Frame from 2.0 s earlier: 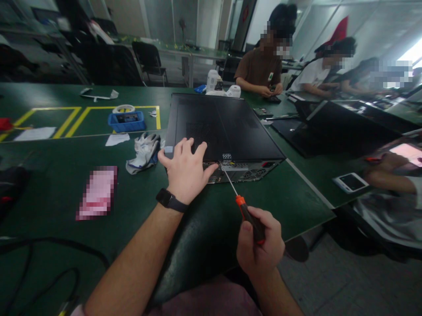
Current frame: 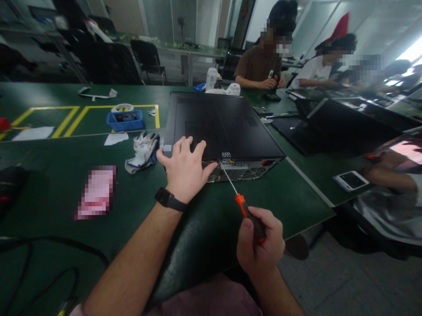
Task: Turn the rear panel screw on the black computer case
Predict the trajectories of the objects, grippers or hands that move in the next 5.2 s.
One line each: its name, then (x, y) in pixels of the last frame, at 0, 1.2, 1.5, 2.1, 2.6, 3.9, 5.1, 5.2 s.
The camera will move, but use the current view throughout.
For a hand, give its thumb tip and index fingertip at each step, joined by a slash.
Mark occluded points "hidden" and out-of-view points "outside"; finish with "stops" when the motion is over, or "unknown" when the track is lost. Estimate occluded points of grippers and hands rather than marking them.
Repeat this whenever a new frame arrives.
orange and black screwdriver: (241, 203) (241, 204) (238, 204) (234, 207) (229, 206) stops
left hand: (213, 160)/(205, 144) (237, 186)/(221, 199) (255, 214)/(238, 227) (244, 213)/(243, 226) (235, 217)/(238, 226) (236, 223)/(245, 231) (233, 227)/(242, 232) (232, 219)/(247, 231)
right hand: (245, 220)/(249, 208) (244, 223)/(246, 206) (244, 232)/(251, 205) (283, 161)/(267, 165) (239, 120)/(240, 139) stops

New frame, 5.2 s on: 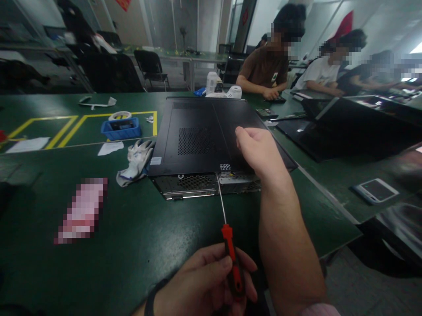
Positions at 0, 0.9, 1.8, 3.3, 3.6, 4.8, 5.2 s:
left hand: (230, 256)/(251, 270) (228, 267)/(234, 265) (233, 265)/(248, 266) (229, 260)/(249, 267) (231, 276)/(236, 269) (233, 281)/(235, 272) (229, 263)/(244, 271)

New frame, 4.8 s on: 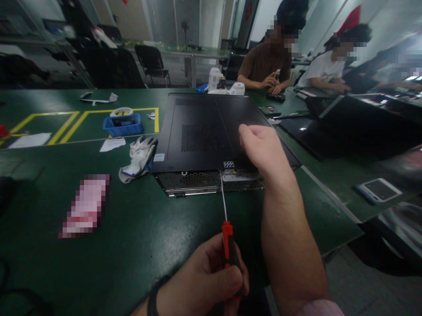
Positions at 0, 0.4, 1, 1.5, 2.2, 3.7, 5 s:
left hand: (238, 278)/(239, 269) (233, 260)/(247, 268) (235, 261)/(250, 266) (236, 261)/(253, 267) (236, 263)/(250, 266) (240, 275)/(238, 260) (243, 275)/(247, 268)

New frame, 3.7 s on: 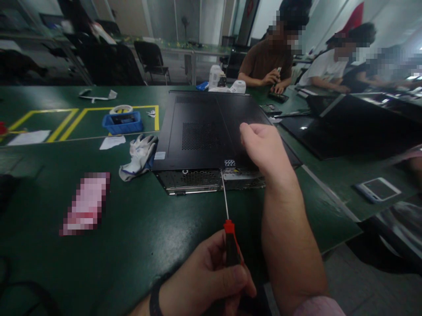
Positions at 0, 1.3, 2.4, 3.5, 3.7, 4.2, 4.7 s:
left hand: (241, 272)/(239, 258) (244, 273)/(247, 266) (245, 277)/(256, 265) (236, 273)/(240, 261) (234, 266)/(245, 260) (235, 272)/(245, 260) (235, 281)/(236, 260)

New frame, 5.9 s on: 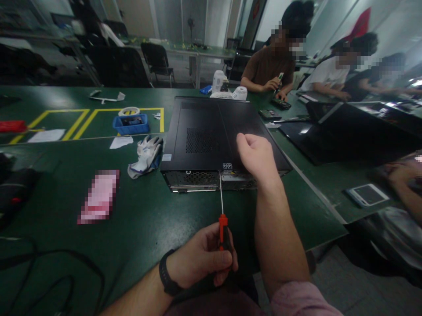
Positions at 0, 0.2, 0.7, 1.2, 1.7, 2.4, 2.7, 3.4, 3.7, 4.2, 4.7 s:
left hand: (229, 258)/(230, 247) (230, 252)/(242, 250) (230, 249)/(241, 250) (227, 246)/(239, 249) (227, 248)/(235, 249) (229, 257)/(238, 253) (227, 257)/(233, 250) (229, 249)/(242, 251) (228, 257)/(233, 252) (228, 254)/(232, 253) (227, 246)/(244, 250)

